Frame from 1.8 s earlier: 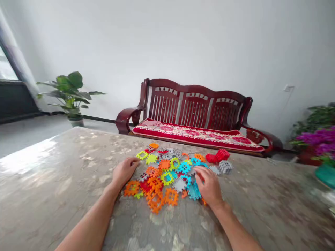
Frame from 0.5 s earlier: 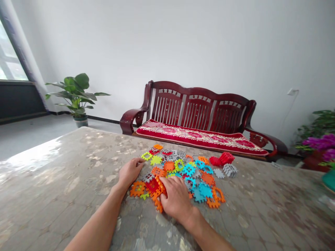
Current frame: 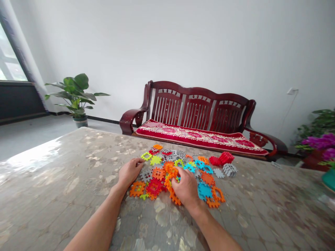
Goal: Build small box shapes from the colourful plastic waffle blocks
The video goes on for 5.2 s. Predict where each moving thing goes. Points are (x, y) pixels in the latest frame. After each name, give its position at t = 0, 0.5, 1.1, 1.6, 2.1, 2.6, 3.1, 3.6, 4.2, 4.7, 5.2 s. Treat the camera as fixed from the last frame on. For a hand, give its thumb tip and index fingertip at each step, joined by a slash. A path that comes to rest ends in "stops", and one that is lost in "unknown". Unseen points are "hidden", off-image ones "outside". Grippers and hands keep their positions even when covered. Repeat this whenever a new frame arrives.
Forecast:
orange window waffle block: (171, 174) (181, 162) stops
red waffle block: hidden (164, 186) (163, 185) (163, 184) (171, 171) (189, 163) (191, 165) (191, 165) (195, 168) (196, 167) (206, 159)
lime green arch waffle block: (171, 179) (171, 179) hidden hidden (176, 166) (178, 174) stops
right hand: (176, 178)/(173, 168) (177, 176)/(173, 172) (165, 188)/(165, 191) (165, 188)/(164, 189) (175, 173)/(175, 176) (194, 162)/(194, 165) (198, 167)/(197, 160) (193, 168)/(194, 161) (198, 171)/(196, 162) (194, 172)/(195, 162) (204, 162)/(208, 154)

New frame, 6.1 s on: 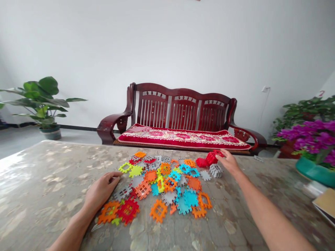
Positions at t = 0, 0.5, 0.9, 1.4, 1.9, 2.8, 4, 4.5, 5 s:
red waffle block: (128, 211) (128, 211) (128, 211) (128, 211) (128, 211) (184, 171) (188, 175) (189, 170) (210, 154)
right hand: (216, 155)/(219, 149) (214, 155)/(217, 148) (215, 155)/(217, 149) (182, 179)/(180, 171) (122, 231)/(127, 203) (177, 173)/(182, 177) (185, 179)/(188, 169) (187, 175)/(188, 166) (207, 156)/(211, 150)

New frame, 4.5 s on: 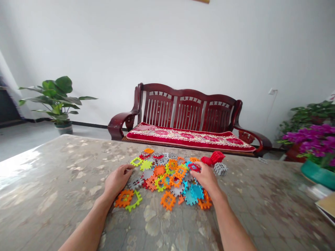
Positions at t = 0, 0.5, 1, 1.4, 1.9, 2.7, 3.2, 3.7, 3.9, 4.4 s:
red waffle block: (195, 167) (215, 153) (220, 153) stops
grey window waffle block: (137, 184) (137, 184) (137, 184) (137, 184) (137, 184) (137, 184) (137, 184) (137, 184) (137, 184) (137, 177)
left hand: (131, 170)/(133, 169) (130, 170)/(133, 169) (130, 170)/(133, 169) (130, 170)/(133, 169) (131, 170)/(133, 169) (130, 170)/(134, 169) (132, 170)/(135, 170) (140, 172)/(137, 175) (143, 176)/(141, 175) (139, 182)/(141, 177)
right hand: (192, 171)/(194, 163) (212, 154)/(216, 149) (218, 155)/(224, 150) (218, 155)/(223, 149) (204, 171)/(203, 165) (203, 176)/(199, 174) stops

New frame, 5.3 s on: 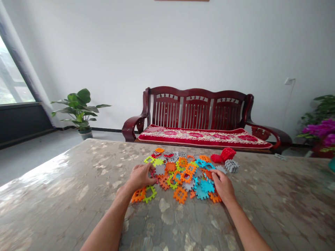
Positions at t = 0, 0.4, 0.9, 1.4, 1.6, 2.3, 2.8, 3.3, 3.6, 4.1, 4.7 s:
solid red waffle block: (169, 155) (169, 155) (169, 155) (169, 155) (169, 155) (173, 154) (189, 163) (198, 167) (200, 168) (206, 165) (216, 156)
grey window waffle block: (151, 173) (146, 174) (140, 174) (134, 175) stops
red waffle block: (156, 178) (149, 165) (143, 171) stops
left hand: (155, 181)/(153, 172) (148, 169)/(149, 164) (146, 164)/(144, 161) (159, 164)/(165, 160) (165, 167)/(171, 163) (173, 156)/(172, 155) (190, 164)/(182, 161) (202, 169)/(196, 169) (204, 171)/(197, 170) (179, 163)/(173, 160) (122, 165)/(121, 160)
right hand: (214, 173)/(210, 172) (213, 173)/(210, 172) (213, 173)/(210, 172) (213, 173)/(209, 172) (213, 173)/(209, 172) (214, 173)/(209, 171) (209, 172)/(209, 167) (198, 176)/(202, 167) (202, 174)/(203, 167) (206, 171)/(208, 165) (216, 157)/(219, 156)

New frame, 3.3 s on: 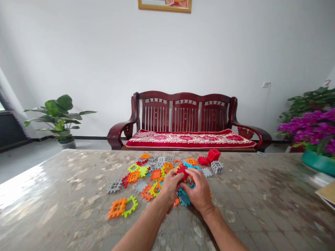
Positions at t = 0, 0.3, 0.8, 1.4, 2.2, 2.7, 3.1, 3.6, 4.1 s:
solid red waffle block: (182, 172) (184, 173) (190, 169) (203, 158) stops
left hand: (185, 173)/(180, 174) (187, 176)/(181, 175) (160, 170)/(155, 167) (101, 176)/(100, 171) (103, 176)/(103, 170) (104, 176)/(105, 172) (105, 176)/(106, 172) stops
right hand: (182, 181)/(186, 171) (186, 179)/(187, 171) (190, 175)/(192, 169) (202, 159)/(206, 158) (201, 160)/(206, 160) (205, 161)/(200, 151) (205, 164)/(199, 152) (206, 163)/(199, 153) (205, 165)/(197, 155)

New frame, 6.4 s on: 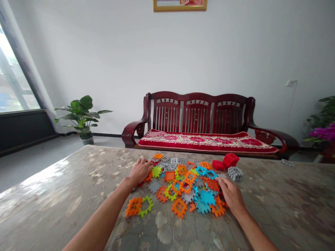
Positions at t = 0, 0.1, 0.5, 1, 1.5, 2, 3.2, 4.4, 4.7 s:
red waffle block: (153, 163) (151, 165) (147, 166) (149, 166) (185, 180) (197, 185) (234, 154) (231, 157) (231, 157)
left hand: (152, 165)/(154, 167) (150, 166)/(151, 169) (147, 169)/(144, 165) (147, 167)/(145, 166) (177, 177)/(180, 180) (188, 184)/(193, 188) (128, 172)/(126, 169) (129, 172)/(128, 169) (134, 169)/(134, 166)
right hand: (220, 179)/(215, 180) (219, 179)/(215, 180) (219, 179)/(215, 180) (218, 179)/(214, 180) (212, 182)/(211, 178) (196, 191)/(197, 180) (233, 156)/(239, 151) (217, 176)/(214, 172) (218, 179)/(214, 177)

